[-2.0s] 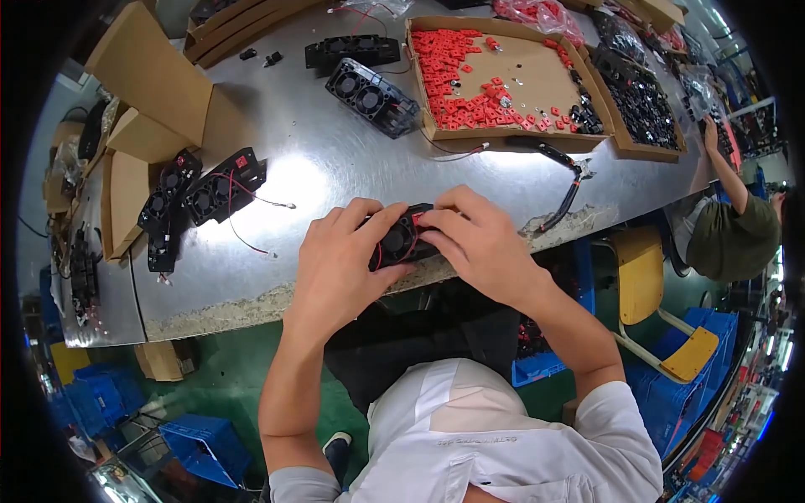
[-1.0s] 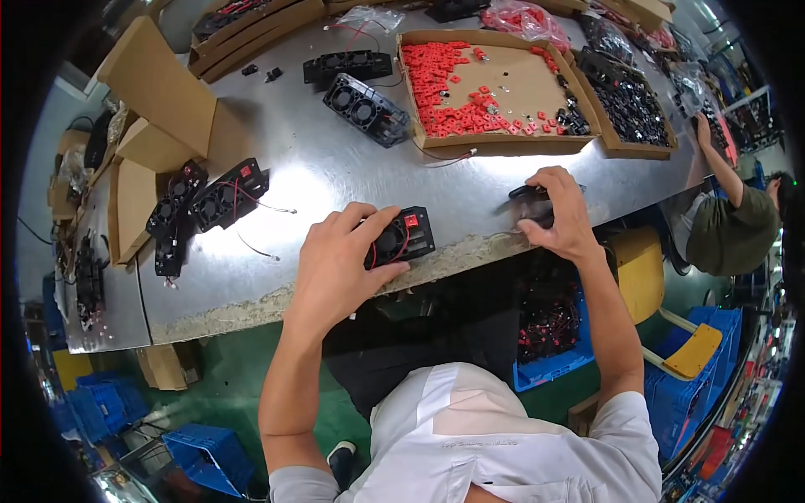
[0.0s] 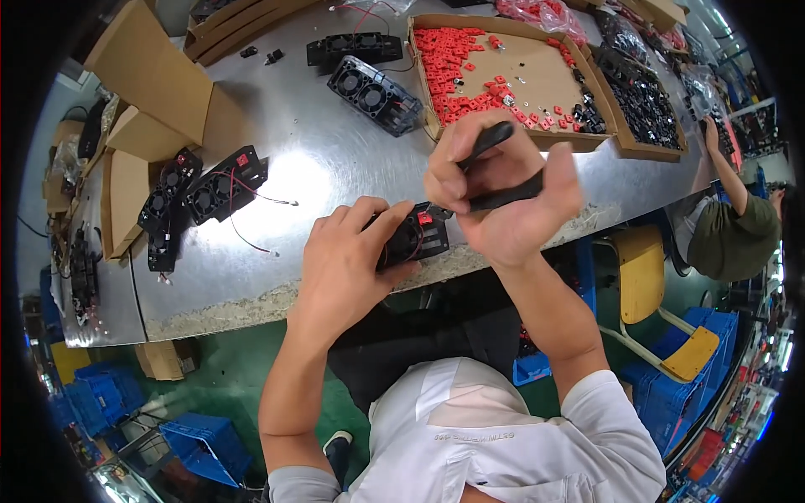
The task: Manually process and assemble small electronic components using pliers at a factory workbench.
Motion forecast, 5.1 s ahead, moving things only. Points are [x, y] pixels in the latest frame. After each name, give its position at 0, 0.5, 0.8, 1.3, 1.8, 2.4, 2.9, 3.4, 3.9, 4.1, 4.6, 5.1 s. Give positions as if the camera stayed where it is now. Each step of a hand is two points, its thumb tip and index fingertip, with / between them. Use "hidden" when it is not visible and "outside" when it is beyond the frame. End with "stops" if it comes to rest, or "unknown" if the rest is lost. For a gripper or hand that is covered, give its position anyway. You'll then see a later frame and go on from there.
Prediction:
black-handled cutting pliers: [484, 179] [476, 177] [481, 177] [467, 183] [477, 261] [507, 241] [505, 258] [503, 194] [498, 193] [497, 193] stops
right hand: [582, 134]/[455, 151] [562, 131]/[437, 154] [573, 133]/[443, 151] [569, 144]/[439, 150] [558, 243]/[461, 231] [593, 229]/[494, 183] [587, 231]/[457, 212] [622, 186]/[516, 140] [617, 186]/[499, 137] [616, 188]/[495, 136] [610, 198]/[483, 138] [613, 192]/[483, 133]

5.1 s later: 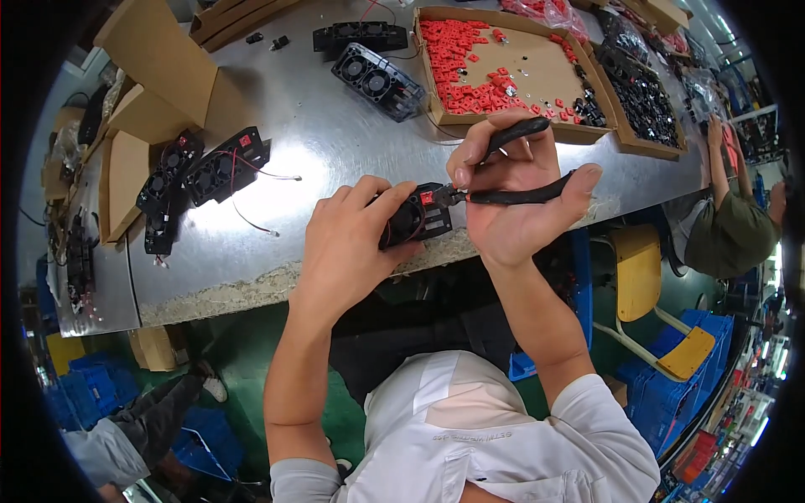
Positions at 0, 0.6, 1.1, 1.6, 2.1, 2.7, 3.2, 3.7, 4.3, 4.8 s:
black-handled cutting pliers: [496, 174] [495, 174] [493, 178] [493, 189] [456, 202] [508, 142] [502, 158] [497, 157] [473, 155] [468, 150]
left hand: [406, 249]/[409, 189] [406, 250]/[409, 189] [403, 248]/[408, 187] [399, 256]/[402, 197] [381, 238]/[418, 194] [398, 249]/[422, 195] [420, 250]/[416, 188] [426, 247]/[416, 189] [426, 245]/[415, 188] [408, 244]/[419, 188]
right hand: [615, 176]/[488, 116] [615, 174]/[489, 116] [601, 172]/[472, 127] [604, 197]/[474, 149] [549, 216]/[425, 228] [612, 109]/[453, 115] [609, 140]/[476, 110] [598, 138]/[471, 107] [571, 124]/[448, 108] [561, 96]/[434, 156]

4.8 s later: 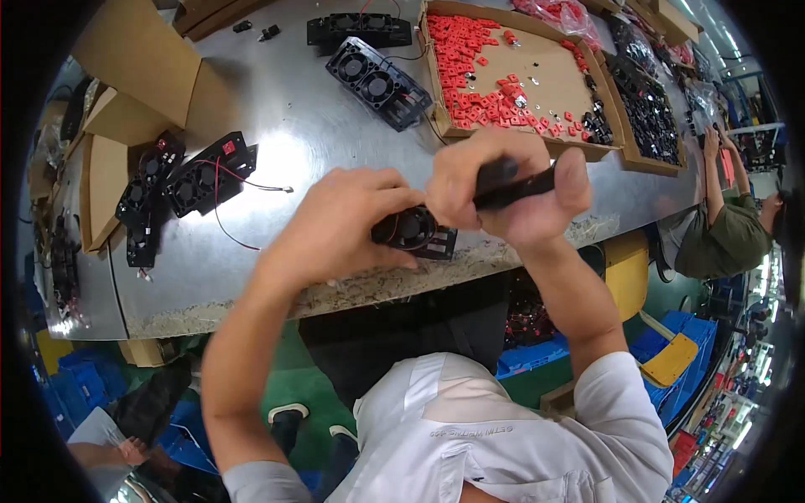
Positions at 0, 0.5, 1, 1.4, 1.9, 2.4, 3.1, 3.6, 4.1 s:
black-handled cutting pliers: [491, 191] [586, 236] [559, 322] [536, 194] [518, 201] [529, 259] [538, 242] [521, 221] [499, 158]
left hand: [407, 264]/[420, 205] [398, 261]/[416, 200] [404, 264]/[410, 204] [415, 264]/[414, 205] [418, 264]/[413, 207] [417, 260]/[413, 202] [416, 265]/[411, 205] [421, 266]/[415, 208] [426, 268]/[424, 211]
right hand: [602, 147]/[448, 188] [635, 253]/[461, 229] [633, 336]/[486, 263] [652, 204]/[531, 115] [627, 206]/[487, 128] [614, 313]/[530, 216] [628, 283]/[529, 181] [627, 234]/[490, 158] [611, 110]/[493, 75]

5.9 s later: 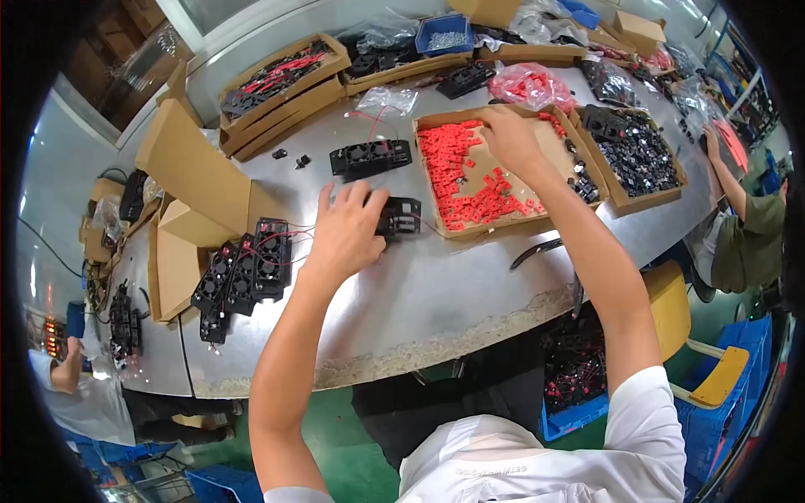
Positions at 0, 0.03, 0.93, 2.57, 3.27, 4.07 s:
black dual-fan module with red wires: [381, 218] [379, 215] [397, 310] [422, 334] [385, 361] [416, 331]
small red plastic clip: hidden hidden [448, 284] hidden [407, 313] [433, 313]
left hand: [369, 232]/[380, 192] [370, 238]/[374, 195] [419, 329]/[387, 282] [444, 360]/[393, 291] [380, 382]/[380, 308] [413, 353]/[424, 308]
right hand: [476, 131]/[472, 121] [472, 133]/[468, 121] [441, 296]/[433, 278] [465, 274]/[466, 243] [409, 326]/[401, 306] [459, 306]/[457, 279]

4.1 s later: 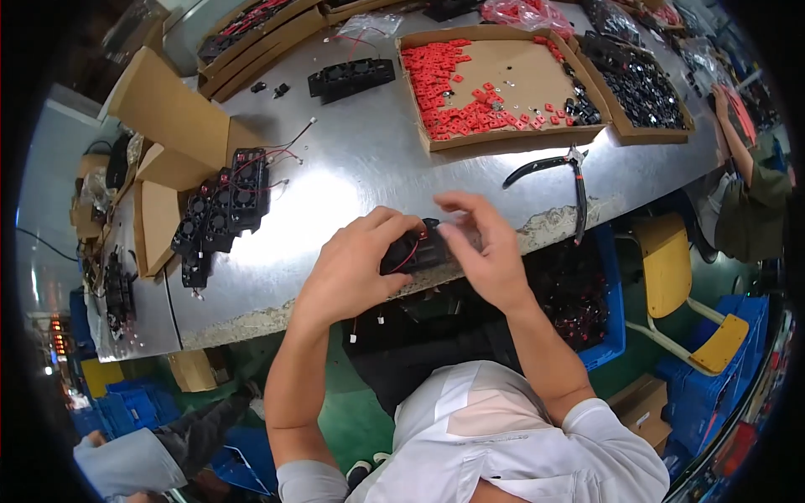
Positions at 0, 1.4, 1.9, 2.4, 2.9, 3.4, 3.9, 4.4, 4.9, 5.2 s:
small red plastic clip: hidden hidden hidden hidden hidden hidden [454, 213] [421, 223] stops
right hand: [452, 225]/[448, 194] [432, 238]/[426, 222] [429, 238]/[426, 222] [433, 240]/[428, 223] [449, 155]/[444, 139] [460, 119]/[456, 109] [459, 220]/[459, 204] [427, 230]/[427, 217] [428, 232]/[428, 218] [429, 239]/[428, 225]

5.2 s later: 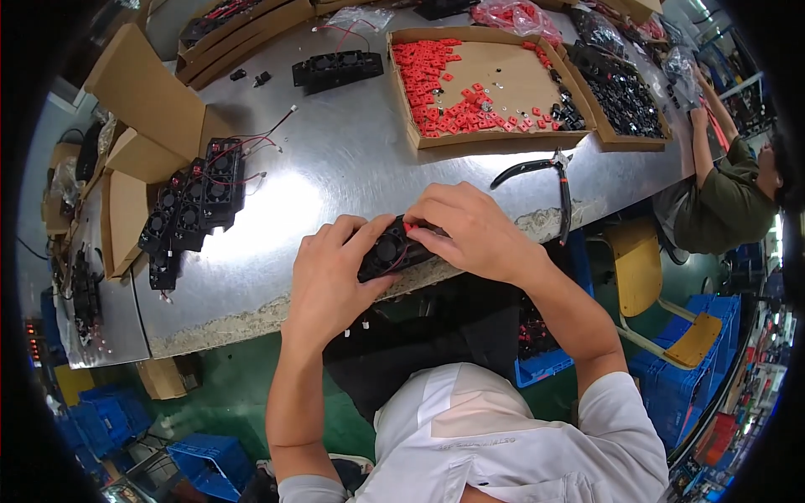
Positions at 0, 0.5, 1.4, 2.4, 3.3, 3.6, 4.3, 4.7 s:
black-handled cutting pliers: [546, 180] [546, 180] [546, 180] [419, 319] [449, 333] [455, 260] [510, 170] [464, 171]
right hand: [415, 237]/[415, 223] [411, 235]/[408, 222] [580, 194]/[557, 149] [428, 336]/[405, 283] [466, 354]/[413, 295] [460, 314]/[409, 245] [585, 100]/[480, 98] [550, 103]/[439, 142]

